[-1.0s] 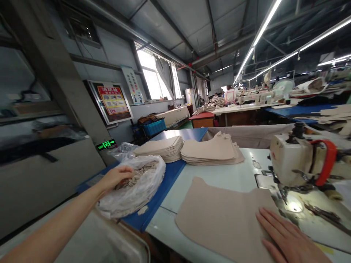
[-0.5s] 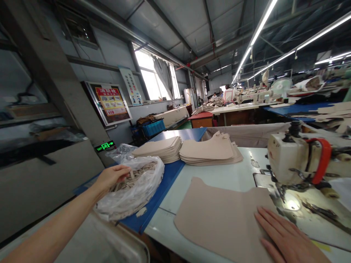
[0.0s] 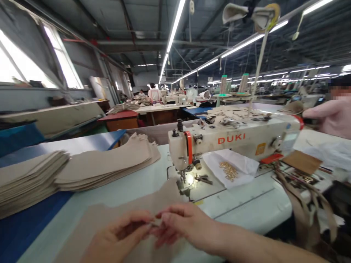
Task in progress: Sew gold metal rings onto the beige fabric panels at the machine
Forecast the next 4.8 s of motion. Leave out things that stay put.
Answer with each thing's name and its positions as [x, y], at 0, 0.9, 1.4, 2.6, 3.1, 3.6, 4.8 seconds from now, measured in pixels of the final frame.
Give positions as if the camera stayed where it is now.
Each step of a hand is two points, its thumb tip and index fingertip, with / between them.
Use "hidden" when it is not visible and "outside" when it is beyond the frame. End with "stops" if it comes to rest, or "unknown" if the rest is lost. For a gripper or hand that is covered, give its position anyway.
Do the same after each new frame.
small beige fabric tab: [154, 223] hidden hidden [178, 199] [173, 199] [173, 203] [174, 199]
right hand: [160, 220]/[157, 223] [214, 159]/[213, 155] unknown

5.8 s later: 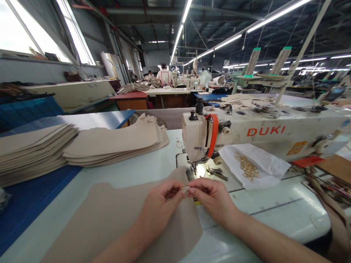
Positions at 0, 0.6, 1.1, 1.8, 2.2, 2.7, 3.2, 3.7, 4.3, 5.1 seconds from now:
beige fabric panel: [122, 219] [123, 223] [129, 227] [123, 235] [127, 233] [128, 226] [130, 223] [131, 222] [132, 221] [127, 230]
left hand: [187, 192]/[187, 194] [178, 192]/[184, 178] [184, 193]/[188, 192] [187, 193]/[189, 197] [188, 192]/[190, 196] [188, 191]/[191, 196] [190, 191]/[193, 197] [191, 190]/[193, 196] [192, 191]/[194, 197] [188, 191]/[193, 194]
right hand: [189, 191]/[185, 192] [194, 192]/[194, 193] [191, 192]/[191, 195] [198, 191]/[196, 194] [203, 228]/[200, 224] [195, 227]/[199, 228] [196, 229]/[197, 229] [196, 230]/[198, 231] [196, 231]/[198, 228] [193, 209]/[193, 208]

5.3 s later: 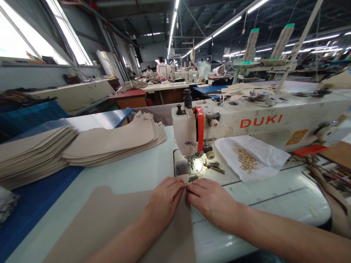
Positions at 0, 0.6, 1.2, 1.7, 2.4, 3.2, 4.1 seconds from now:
beige fabric panel: [123, 225] [141, 199] [144, 189] [143, 192] [141, 196] [143, 190] [136, 200]
left hand: [183, 186]/[188, 190] [190, 169]/[194, 172] [190, 165]/[194, 169] [189, 164]/[192, 168] [188, 174]/[194, 171] [188, 171]/[192, 167] [186, 177]/[189, 173]
right hand: [188, 203]/[189, 203] [194, 183]/[196, 183] [195, 178]/[194, 178] [194, 178]/[193, 176] [195, 186]/[195, 185] [195, 182]/[196, 182] [193, 190]/[192, 190]

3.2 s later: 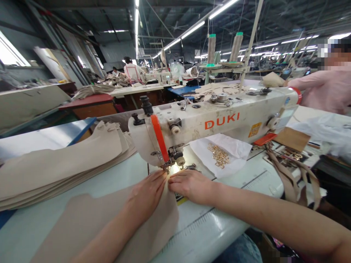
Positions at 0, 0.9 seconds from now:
beige fabric panel: [107, 221] [96, 238]
left hand: [164, 182]/[168, 176] [161, 190]/[166, 183]
right hand: [172, 192]/[173, 192] [169, 202]/[170, 202]

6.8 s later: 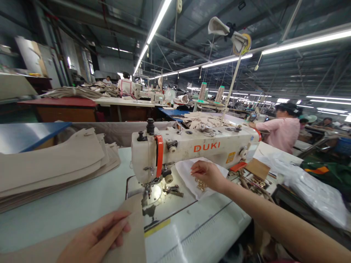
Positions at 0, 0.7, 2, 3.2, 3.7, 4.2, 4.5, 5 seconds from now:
small beige fabric tab: hidden [133, 225] [135, 224] hidden hidden [129, 230] [130, 234] [128, 235]
gold metal ring: [192, 173] [136, 221] [138, 220] hidden hidden [132, 227] [132, 231] [131, 231]
left hand: [124, 219]/[127, 221] [128, 230]/[130, 238] [129, 237]/[135, 241] unknown
right hand: [194, 175]/[191, 173] [139, 219]/[138, 220] [142, 222]/[134, 222] unknown

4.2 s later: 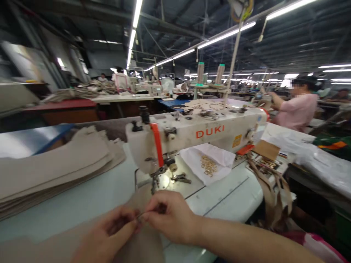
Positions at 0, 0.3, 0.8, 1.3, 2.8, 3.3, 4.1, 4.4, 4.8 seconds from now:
beige fabric panel: [82, 245] [82, 245] [82, 245] [82, 245] outside outside outside outside outside
small beige fabric tab: [138, 218] [139, 223] [138, 223] [139, 222] [149, 207] [149, 205] hidden hidden hidden
right hand: [142, 218]/[146, 222] [146, 220]/[147, 226] [144, 222]/[143, 229] [144, 221]/[139, 229] [151, 210]/[151, 216] [165, 215]/[161, 219] [153, 240]/[155, 241] [153, 241]/[154, 241] [152, 233]/[153, 231]

